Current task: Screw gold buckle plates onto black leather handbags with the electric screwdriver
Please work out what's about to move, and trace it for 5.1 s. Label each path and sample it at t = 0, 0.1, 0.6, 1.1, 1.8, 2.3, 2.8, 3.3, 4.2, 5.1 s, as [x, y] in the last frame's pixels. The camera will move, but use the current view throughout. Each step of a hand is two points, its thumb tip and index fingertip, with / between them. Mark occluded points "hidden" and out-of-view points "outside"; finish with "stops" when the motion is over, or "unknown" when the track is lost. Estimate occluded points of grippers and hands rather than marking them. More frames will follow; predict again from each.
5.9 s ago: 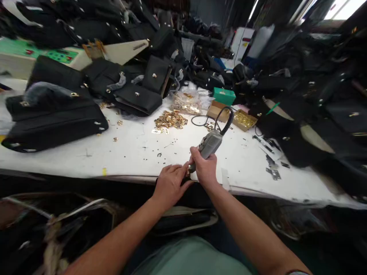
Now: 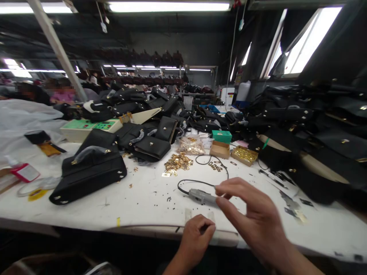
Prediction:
black leather handbag: [153, 147] [153, 147] [153, 147] [153, 143] [190, 195] [202, 267] [204, 243] [205, 232] [206, 229] [211, 243]
gold buckle plate: hidden hidden hidden hidden hidden hidden hidden hidden [189, 165] [205, 196]
left hand: [214, 227]/[217, 232] [211, 225]/[213, 230] [152, 157]/[150, 161] [147, 148]/[148, 152] [152, 197]/[148, 190] [189, 235]/[188, 234] [191, 217]/[191, 206] [198, 216]/[199, 215] [198, 213]/[199, 216] [203, 200]/[205, 196]
right hand: [213, 198]/[208, 192] [205, 192]/[202, 189] [202, 203]/[202, 194] [204, 201]/[203, 192] [234, 192]/[233, 181] [216, 237]/[211, 224] [208, 219]/[208, 223] [192, 176]/[190, 172] [190, 164]/[188, 166] [208, 194]/[204, 195]

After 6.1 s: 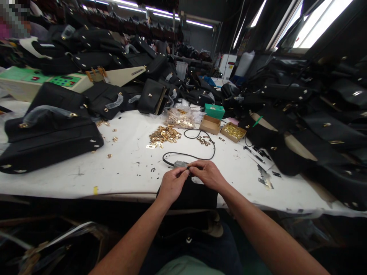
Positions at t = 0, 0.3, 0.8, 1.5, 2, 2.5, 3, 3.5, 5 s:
black leather handbag: [190, 208] [190, 209] [191, 209] [192, 210] [192, 211] [192, 212] [193, 212] [194, 225] [191, 231]
gold buckle plate: [188, 170] [189, 170] [189, 171] [192, 176] [191, 176] [191, 176] [193, 178] [196, 197] [188, 189]
left hand: [189, 171]/[191, 171] [189, 172]/[190, 173] [189, 171]/[191, 174] [192, 181]/[194, 174] [193, 182]/[195, 174] [192, 182]/[194, 175] [194, 183]/[195, 177] [196, 207]/[199, 195] [186, 201]/[188, 196]
right hand: [191, 169]/[186, 168] [192, 171]/[186, 169] [194, 171]/[187, 169] [193, 174]/[189, 172] [194, 180]/[189, 171] [195, 181]/[190, 174] [195, 179]/[191, 175] [198, 193]/[195, 196] [188, 183]/[187, 186]

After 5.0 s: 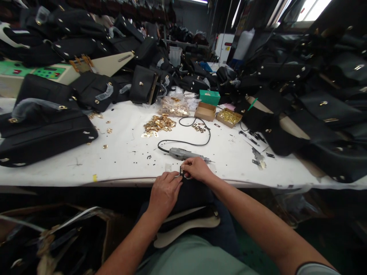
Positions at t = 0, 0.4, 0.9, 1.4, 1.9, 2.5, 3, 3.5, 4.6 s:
black leather handbag: [186, 208] [186, 208] [185, 207] [185, 207] [189, 197] [189, 189] [184, 203] stops
metal buckle backing plate: hidden hidden hidden hidden hidden [200, 127] [184, 161] [181, 170] [182, 172]
right hand: [183, 167]/[181, 170] [183, 167]/[181, 168] [185, 172]/[181, 169] [185, 173]/[182, 169] [182, 170]/[179, 166] [201, 128]/[200, 130] [185, 157]/[184, 154] [182, 167]/[181, 168] [182, 166]/[180, 168]

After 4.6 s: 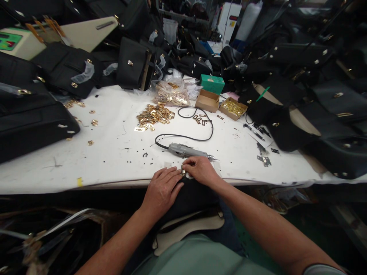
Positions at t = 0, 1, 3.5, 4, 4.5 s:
grey electric screwdriver: [188, 151] [188, 151] [257, 114] [261, 115] [214, 146]
black leather handbag: [188, 210] [189, 208] hidden [197, 189] [189, 212]
right hand: [184, 166]/[182, 168] [187, 166]/[183, 169] [252, 106]/[251, 113] [259, 105]/[255, 113] [211, 136]/[207, 143]

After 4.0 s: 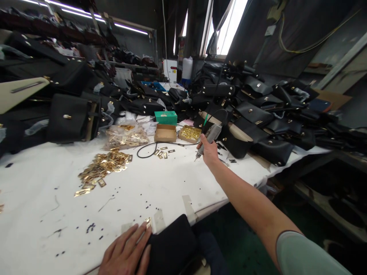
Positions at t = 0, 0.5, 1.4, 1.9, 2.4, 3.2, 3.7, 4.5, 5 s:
grey electric screwdriver: [208, 141] [170, 190] [163, 198] [162, 199] [161, 201] [160, 202] [164, 190] [146, 192] [143, 193]
black leather handbag: [169, 249] outside outside outside stops
left hand: [145, 247]/[153, 228] [152, 251]/[154, 233] stops
right hand: [202, 134]/[204, 139] [163, 182]/[165, 186] [154, 192]/[158, 196] [153, 194]/[157, 197] [149, 197]/[154, 202] [149, 198]/[153, 204] [148, 190]/[154, 192] [129, 205]/[136, 215] [124, 211]/[134, 214]

